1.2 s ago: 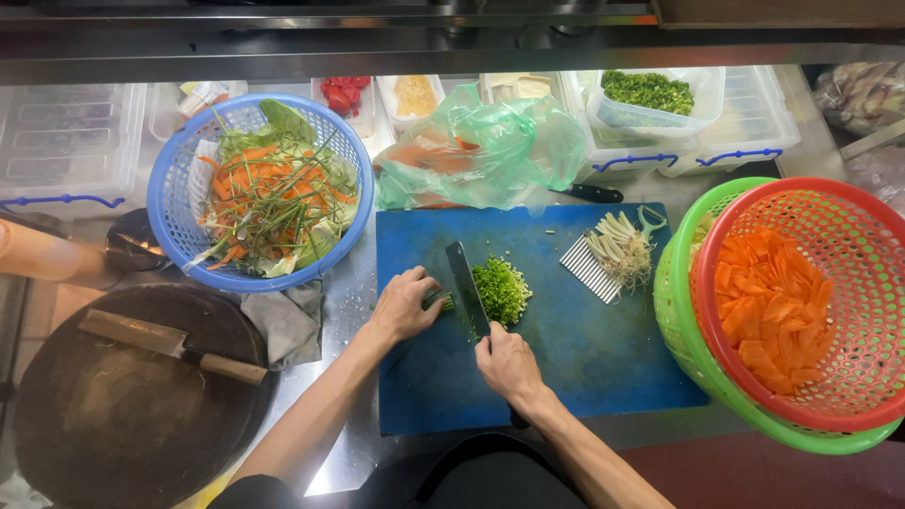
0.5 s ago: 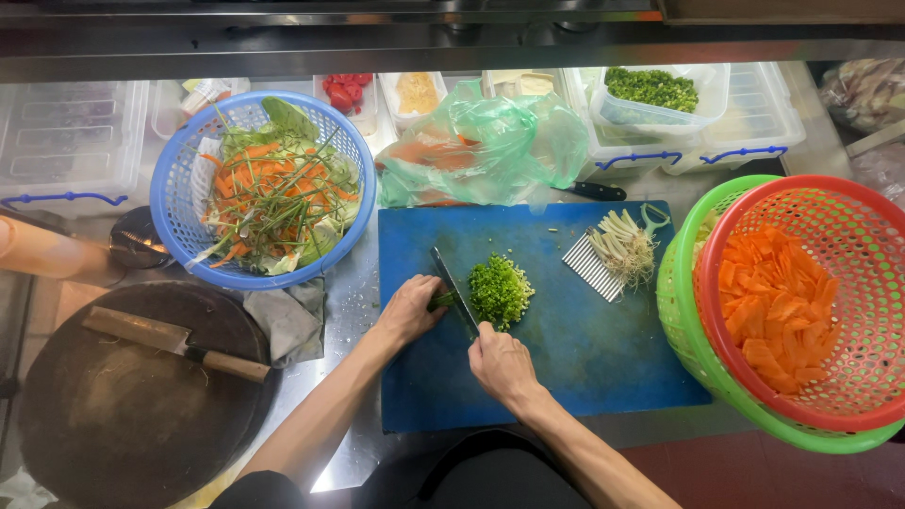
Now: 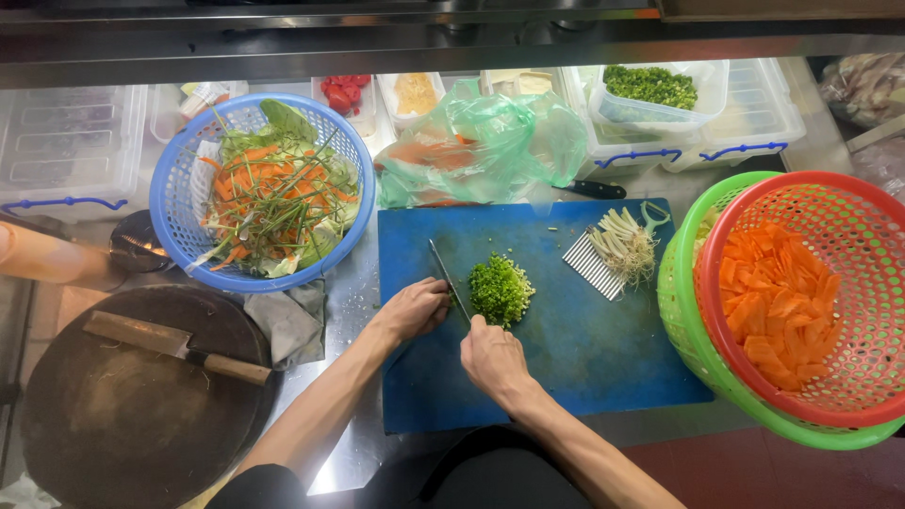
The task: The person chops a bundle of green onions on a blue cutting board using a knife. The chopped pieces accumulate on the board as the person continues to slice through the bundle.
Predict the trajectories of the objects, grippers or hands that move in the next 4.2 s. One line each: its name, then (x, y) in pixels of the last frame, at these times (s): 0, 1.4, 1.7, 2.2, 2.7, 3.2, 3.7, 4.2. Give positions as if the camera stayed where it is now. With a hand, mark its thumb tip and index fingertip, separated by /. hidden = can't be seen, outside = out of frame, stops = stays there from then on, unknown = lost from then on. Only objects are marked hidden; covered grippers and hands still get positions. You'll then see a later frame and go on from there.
black-handled kitchen knife: (455, 293) (449, 280) (478, 290) (463, 299) (456, 289) (452, 280) stops
right hand: (473, 337)/(476, 341) (464, 322)/(469, 322) (492, 333)/(495, 327) (480, 343)/(486, 341) (476, 333)/(479, 332) (471, 321)/(473, 317) (464, 320)/(470, 320) (460, 318)/(467, 319)

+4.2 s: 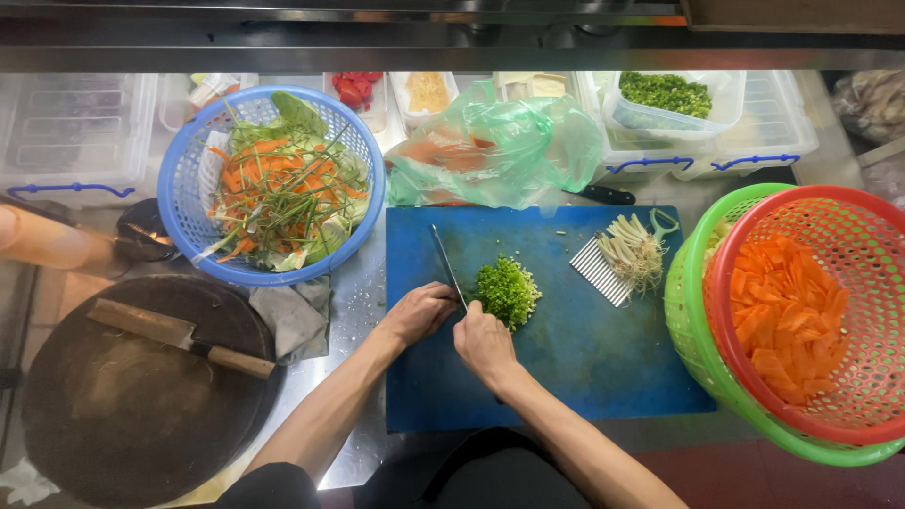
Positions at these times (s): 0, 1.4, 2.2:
black-handled kitchen knife: (454, 279) (464, 297) (452, 275)
right hand: (465, 321)/(471, 322) (479, 343)/(485, 343) (464, 317)/(469, 313)

